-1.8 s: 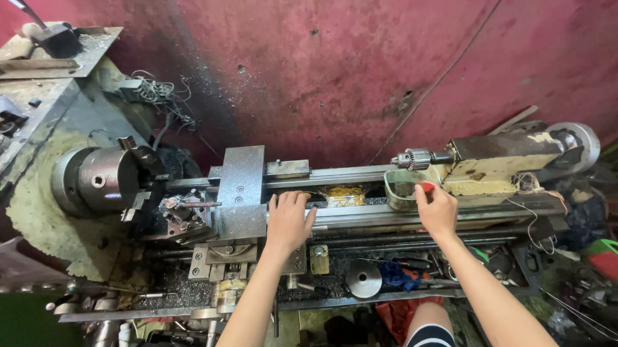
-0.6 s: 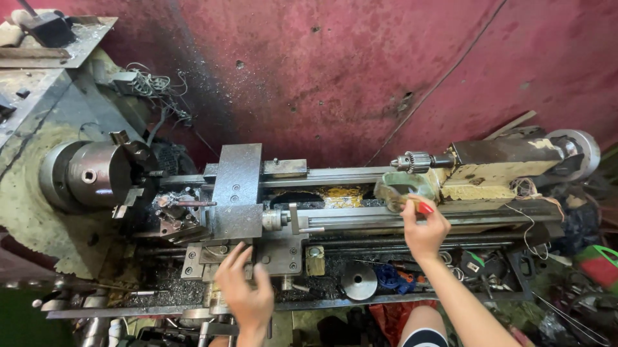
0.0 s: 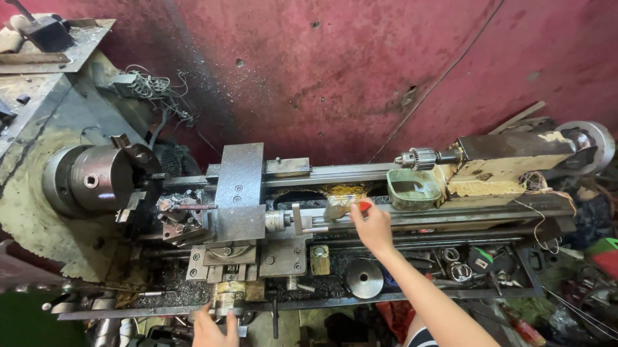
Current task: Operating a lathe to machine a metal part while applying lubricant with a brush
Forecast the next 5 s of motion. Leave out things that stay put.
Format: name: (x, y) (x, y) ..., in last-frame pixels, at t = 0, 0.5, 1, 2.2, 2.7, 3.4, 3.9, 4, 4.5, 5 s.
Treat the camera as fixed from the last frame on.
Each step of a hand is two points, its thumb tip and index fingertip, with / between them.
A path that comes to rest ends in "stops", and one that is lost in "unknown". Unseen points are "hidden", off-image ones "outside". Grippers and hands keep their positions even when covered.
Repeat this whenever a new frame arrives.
red-handled paintbrush: (349, 208) (350, 208) (354, 210) (358, 206) (346, 204) (317, 200) (297, 197) (302, 195) (303, 200) (353, 203)
left hand: (230, 312)/(208, 305) (230, 313)/(208, 304) (293, 281)/(290, 269) (297, 239)/(285, 202) (288, 238)/(287, 209) (285, 238)/(285, 210) stops
right hand: (353, 206)/(350, 213) (353, 206)/(350, 207) (356, 211)/(355, 208) (355, 207)/(357, 208) (344, 205)/(345, 205) (319, 198)/(318, 196) (296, 195)/(297, 197) (301, 193)/(301, 196) (302, 197)/(302, 197) (353, 202)/(353, 201)

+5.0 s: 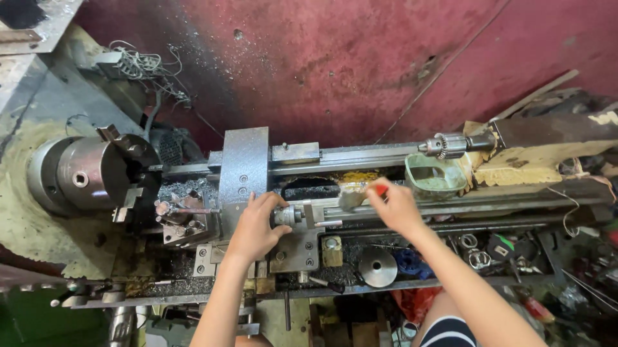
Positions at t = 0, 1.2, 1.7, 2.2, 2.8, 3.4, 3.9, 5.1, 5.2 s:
red-handled paintbrush: (365, 195) (333, 192) (308, 184) (304, 191) (335, 188) (369, 185) (351, 199) (306, 188) (317, 186)
right hand: (364, 194)/(365, 192) (325, 190)/(330, 193) (304, 177)/(311, 182) (300, 191)/(301, 192) (329, 185)/(336, 189) (367, 179)/(373, 185) (343, 197)/(349, 203) (301, 185)/(308, 189) (311, 181)/(317, 186)

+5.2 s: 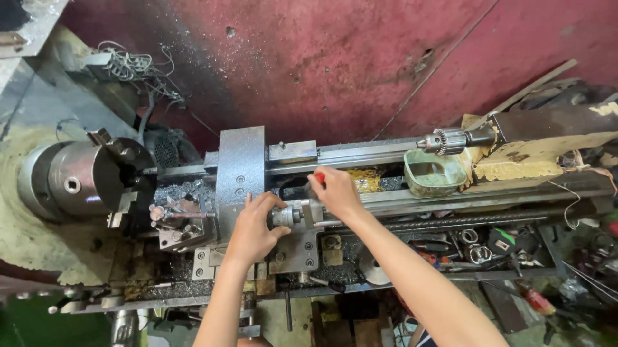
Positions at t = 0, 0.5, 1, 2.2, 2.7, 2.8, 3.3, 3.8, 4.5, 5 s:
red-handled paintbrush: (315, 183) (324, 183) (336, 193) (351, 187) (331, 193) (324, 191) (351, 184) (315, 178) (312, 182) (317, 189)
right hand: (309, 179)/(315, 183) (320, 179)/(324, 180) (332, 186)/(337, 188) (348, 187)/(350, 188) (324, 188)/(326, 190) (317, 187)/(320, 188) (344, 181)/(350, 187) (310, 170)/(313, 174) (309, 177)/(310, 179) (313, 183)/(315, 187)

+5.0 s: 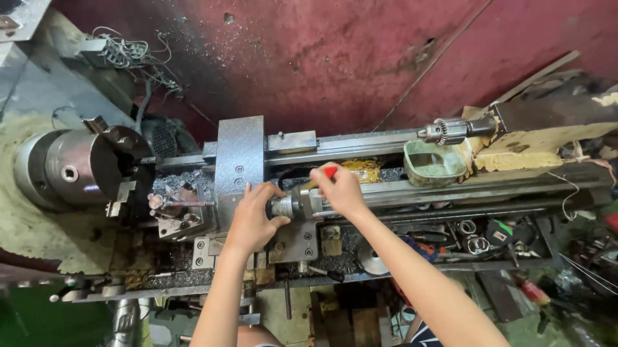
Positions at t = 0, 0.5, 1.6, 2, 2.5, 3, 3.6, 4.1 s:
red-handled paintbrush: (317, 179) (327, 188) (318, 181) (313, 180) (305, 183) (323, 182) (323, 189) (328, 187)
right hand: (313, 173)/(315, 178) (324, 185)/(326, 189) (310, 176)/(312, 181) (303, 175)/(306, 182) (296, 181)/(297, 185) (314, 173)/(321, 176) (319, 187)/(322, 188) (324, 181)/(326, 184)

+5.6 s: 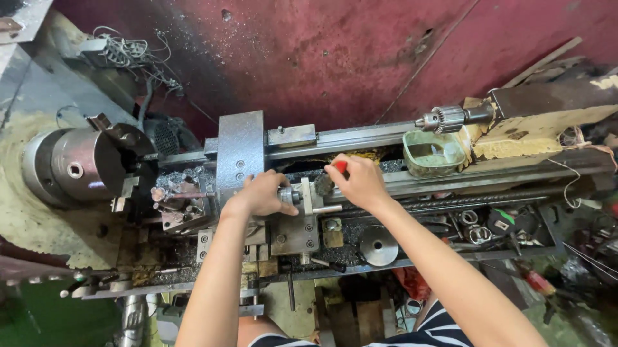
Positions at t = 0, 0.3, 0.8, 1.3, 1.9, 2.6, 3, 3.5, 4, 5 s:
red-handled paintbrush: (331, 175) (332, 178) (327, 179) (324, 181) (322, 179) (331, 172) (337, 175) (328, 178) (313, 167) (336, 180)
right hand: (326, 169)/(332, 171) (326, 172)/(331, 175) (322, 173)/(327, 175) (315, 177)/(319, 179) (314, 174)/(313, 182) (329, 164)/(331, 169) (334, 169)/(337, 168) (325, 171)/(324, 175) (314, 155)/(315, 161) (335, 174)/(337, 173)

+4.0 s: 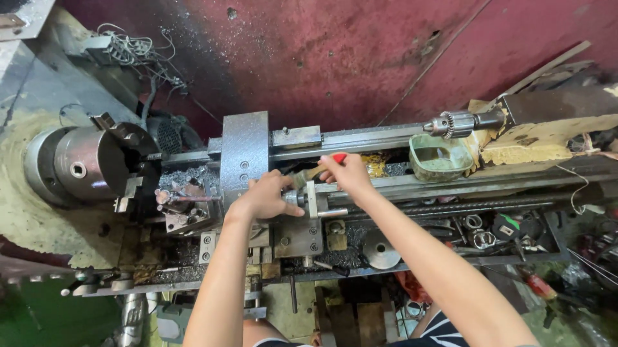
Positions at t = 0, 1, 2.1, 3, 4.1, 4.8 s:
red-handled paintbrush: (320, 169) (343, 183) (357, 180) (347, 189) (342, 186) (345, 185)
right hand: (321, 157)/(322, 162) (342, 176)/(344, 176) (351, 180)/(352, 180) (340, 189)/(341, 191) (338, 183)/(339, 182) (343, 182)/(344, 183)

